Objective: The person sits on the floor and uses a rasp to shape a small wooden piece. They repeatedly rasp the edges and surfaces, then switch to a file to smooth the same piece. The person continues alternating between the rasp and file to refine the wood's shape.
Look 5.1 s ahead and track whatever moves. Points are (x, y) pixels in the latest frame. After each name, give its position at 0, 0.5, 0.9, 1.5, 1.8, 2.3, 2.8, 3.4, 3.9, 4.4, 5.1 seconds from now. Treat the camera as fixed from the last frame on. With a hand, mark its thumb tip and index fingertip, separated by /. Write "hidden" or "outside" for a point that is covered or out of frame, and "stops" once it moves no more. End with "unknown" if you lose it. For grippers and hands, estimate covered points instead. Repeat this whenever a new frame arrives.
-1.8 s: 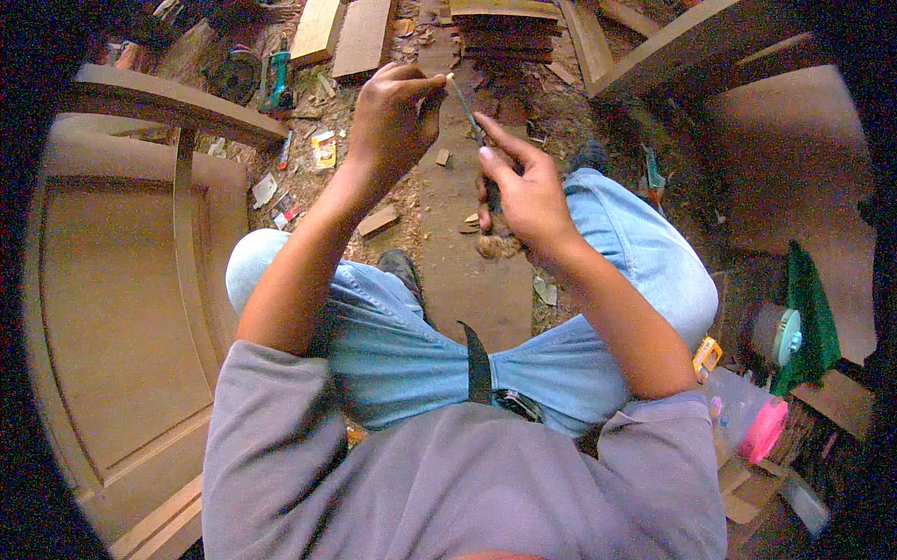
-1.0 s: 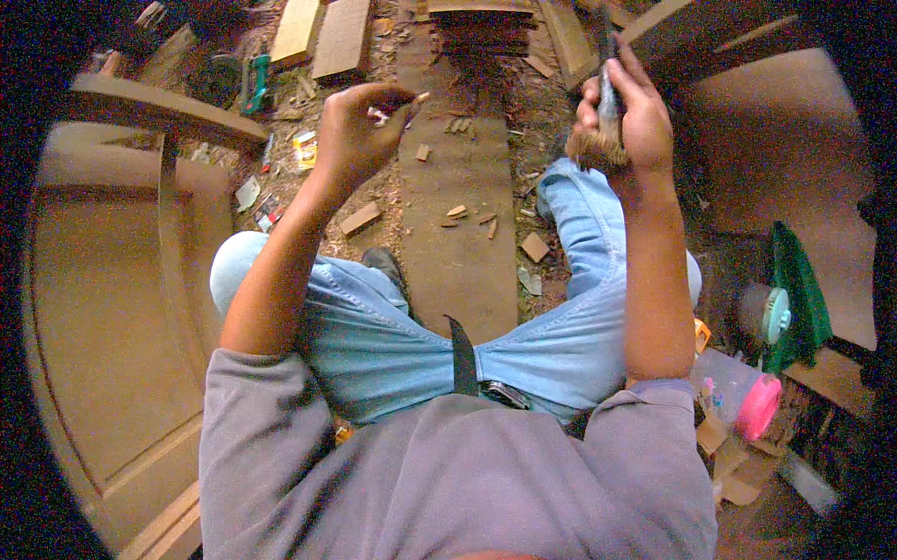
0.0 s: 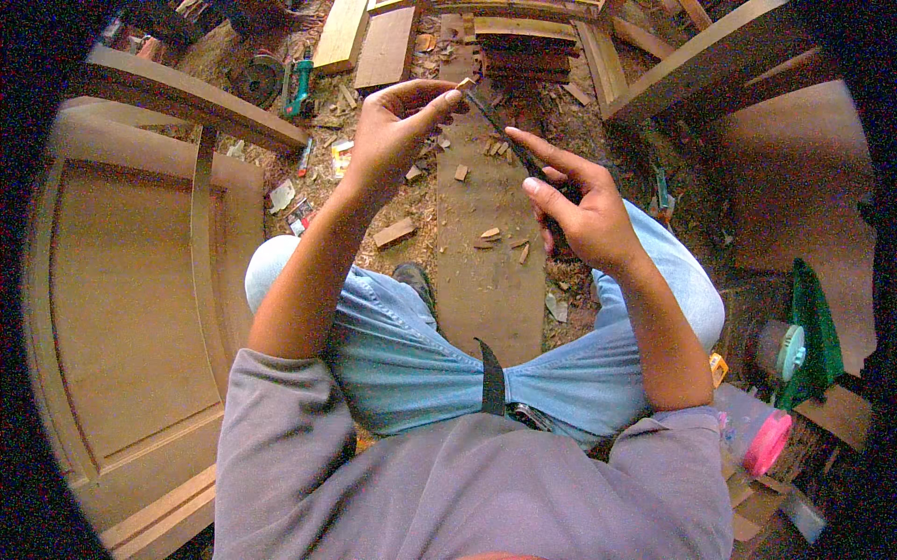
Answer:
flat steel chisel-like tool with worn wooden handle: (521, 154) (545, 145) (523, 156) (523, 156) (524, 153) (524, 154) (524, 155) (519, 158) (522, 155) (517, 158) (509, 169)
left hand: (460, 97)/(463, 93) (465, 103)/(465, 96) (467, 107)/(460, 93) (472, 115)/(465, 91) (464, 109)/(464, 86) (463, 107)/(460, 85) (457, 106)/(459, 85) (456, 104)/(458, 90) (466, 105)/(464, 87) (468, 109)/(459, 86) (461, 113)/(458, 94)
right hand: (530, 186)/(514, 130) (543, 167)/(537, 117) (528, 186)/(513, 136) (530, 187)/(515, 138) (530, 181)/(518, 136) (532, 185)/(518, 138) (526, 182)/(517, 133) (523, 186)/(509, 139) (524, 184)/(514, 136) (522, 190)/(509, 140) (518, 190)/(504, 144)

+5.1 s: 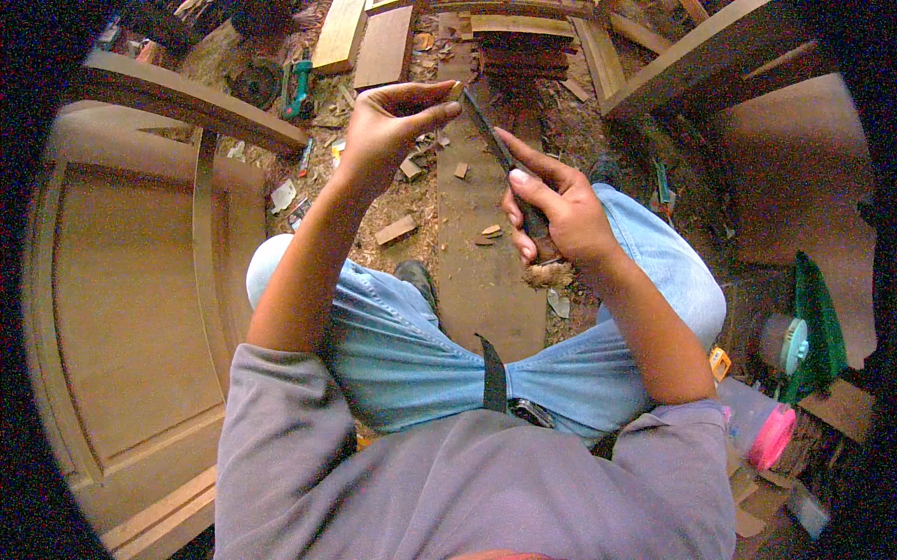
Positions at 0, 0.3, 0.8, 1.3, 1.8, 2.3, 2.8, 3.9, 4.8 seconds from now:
small wooden piece: (454, 92) (453, 91) (453, 92) (453, 98) (485, 132) (475, 103) (444, 84) (458, 89) (454, 94)
flat steel chisel-like tool with worn wooden handle: (506, 162) (507, 157) (507, 160) (506, 161) (512, 157) (548, 129) (518, 131) (515, 153) (495, 158)
left hand: (458, 108)/(454, 89) (457, 108)/(453, 89) (455, 107)/(454, 92) (457, 116)/(452, 99) (490, 159)/(487, 142) (476, 116)/(476, 105) (436, 86)/(449, 82) (458, 108)/(457, 89) (444, 111)/(452, 98)
right hand: (515, 183)/(501, 138) (511, 166)/(499, 117) (511, 166)/(499, 116) (502, 171)/(490, 126) (509, 166)/(503, 127) (544, 149)/(533, 107) (522, 157)/(506, 107) (522, 177)/(503, 134) (494, 174)/(487, 135)

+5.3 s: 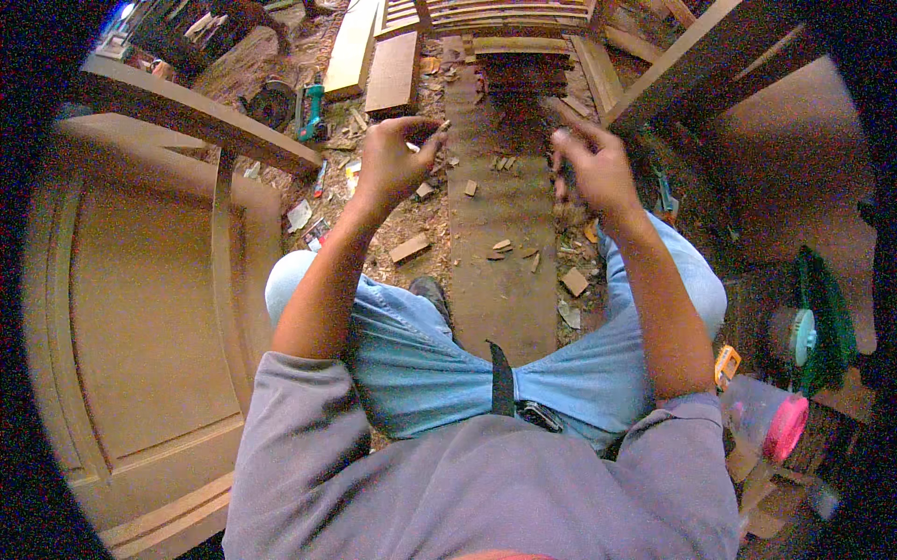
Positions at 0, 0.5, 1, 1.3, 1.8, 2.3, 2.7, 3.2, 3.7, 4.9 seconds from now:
small wooden piece: (443, 126) (452, 123) (459, 117) (469, 130) (458, 119) (461, 107) (468, 130) (455, 113) (453, 97) (447, 102)
flat steel chisel-like tool with worn wooden handle: (561, 151) (502, 170) (497, 167) (600, 126) (506, 168) (495, 159) (571, 125) (512, 165) (485, 153) (509, 156)
left hand: (443, 135)/(438, 126) (455, 130)/(447, 119) (466, 126)/(457, 118) (474, 146)/(468, 135) (463, 127)/(456, 123) (468, 118)/(459, 113) (473, 139)/(468, 133) (458, 121)/(456, 119) (453, 105)/(447, 98) (448, 111)/(448, 111)
right hand: (556, 137)/(550, 112) (506, 191)/(490, 156) (497, 179)/(488, 149) (596, 103)/(589, 92) (509, 185)/(492, 152) (499, 153)/(496, 128) (568, 123)/(565, 102) (512, 184)/(496, 148) (486, 165)/(478, 140) (513, 176)/(497, 140)

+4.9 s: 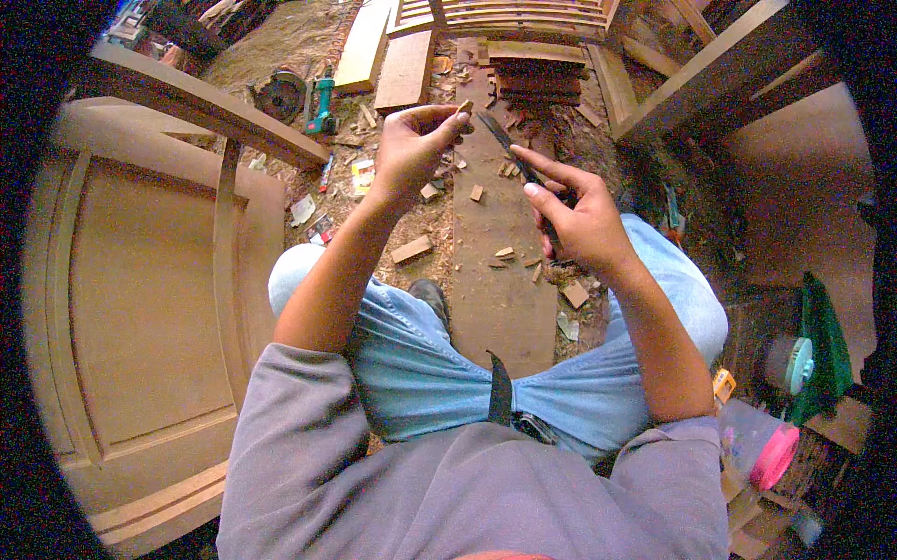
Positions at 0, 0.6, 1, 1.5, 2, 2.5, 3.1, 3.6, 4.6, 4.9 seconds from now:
small wooden piece: (464, 108) (471, 115) (469, 114) (462, 111) (459, 109) (481, 124) (451, 92) (525, 164) (514, 147) (475, 114)
flat steel chisel-like tool with worn wooden handle: (526, 171) (501, 168) (582, 137) (518, 173) (491, 165) (615, 133) (541, 158) (564, 144) (557, 154) (524, 167)
left hand: (465, 118)/(465, 116) (480, 138)/(480, 137) (469, 126)/(465, 123) (465, 123)/(463, 120) (458, 115)/(453, 107) (482, 131)/(479, 130) (447, 100)/(452, 98) (516, 167)/(519, 165) (510, 157)/(513, 152) (474, 124)/(474, 122)
right hand: (528, 192)/(514, 153) (517, 133)/(515, 123) (581, 135)/(575, 107) (520, 190)/(505, 155) (493, 170)/(486, 144) (607, 123)/(608, 99) (533, 179)/(527, 129) (533, 171)/(567, 110) (541, 162)/(550, 121) (518, 185)/(512, 141)

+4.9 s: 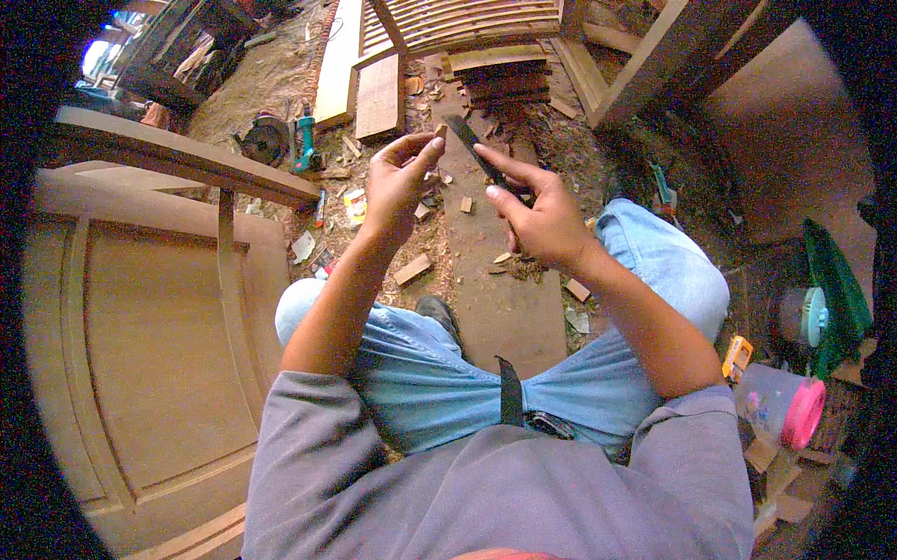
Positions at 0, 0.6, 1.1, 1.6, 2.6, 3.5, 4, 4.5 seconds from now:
small wooden piece: (440, 132) (459, 161) (422, 121) (424, 117) (427, 128) (439, 130) (426, 125) (426, 123)
flat steel chisel-like tool with worn wooden handle: (493, 174) (522, 158) (497, 164) (477, 173) (492, 174) (505, 158) (486, 181) (486, 180)
left hand: (441, 141)/(441, 139) (462, 170)/(457, 166) (418, 135)/(423, 133) (424, 128)/(428, 125) (431, 138)/(437, 134) (429, 143)/(433, 128) (423, 138)/(423, 124) (422, 136)/(420, 123)
right hand: (491, 192)/(478, 150) (512, 140)/(508, 109) (499, 182)/(478, 146) (486, 165)/(471, 146) (492, 190)/(472, 172) (501, 173)/(489, 135) (486, 203)/(469, 165) (485, 200)/(468, 162)

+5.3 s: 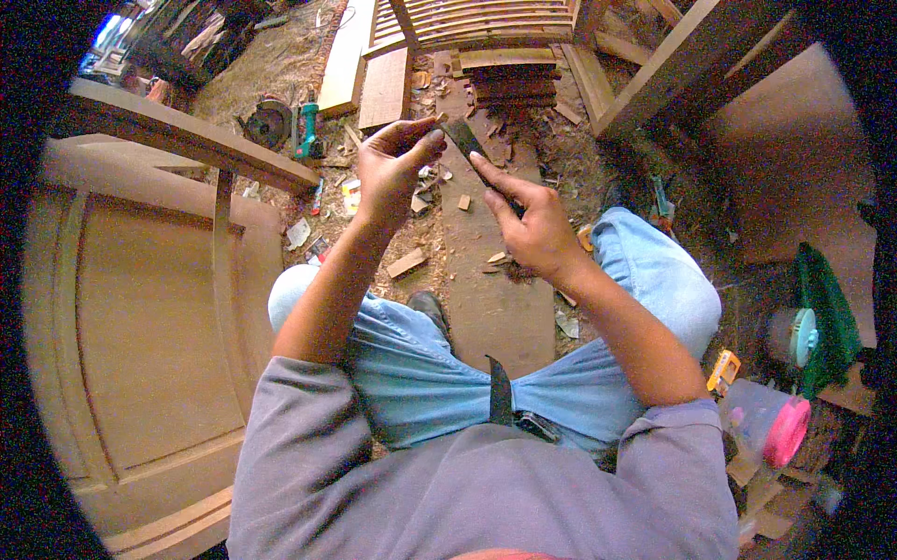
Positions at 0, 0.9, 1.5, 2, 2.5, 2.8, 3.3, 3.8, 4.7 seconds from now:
small wooden piece: (439, 120) (441, 129) (440, 128) (440, 131) (479, 150) (458, 126) (440, 119) (447, 122) (444, 128)
flat steel chisel-like tool with worn wooden handle: (491, 182) (483, 186) (482, 185) (492, 188) (502, 179) (517, 150) (493, 173) (495, 170) (493, 177)
left hand: (440, 135)/(438, 125) (443, 141)/(440, 129) (442, 140)/(438, 129) (444, 141)/(438, 130) (476, 162)/(474, 151) (451, 135)/(453, 127) (434, 127)/(437, 120) (443, 127)/(448, 127) (448, 136)/(449, 130)
right hand: (488, 195)/(470, 158) (482, 199)/(468, 166) (479, 195)/(467, 161) (481, 185)/(469, 149) (493, 163)/(487, 131) (513, 160)/(504, 123) (492, 190)/(476, 152) stops

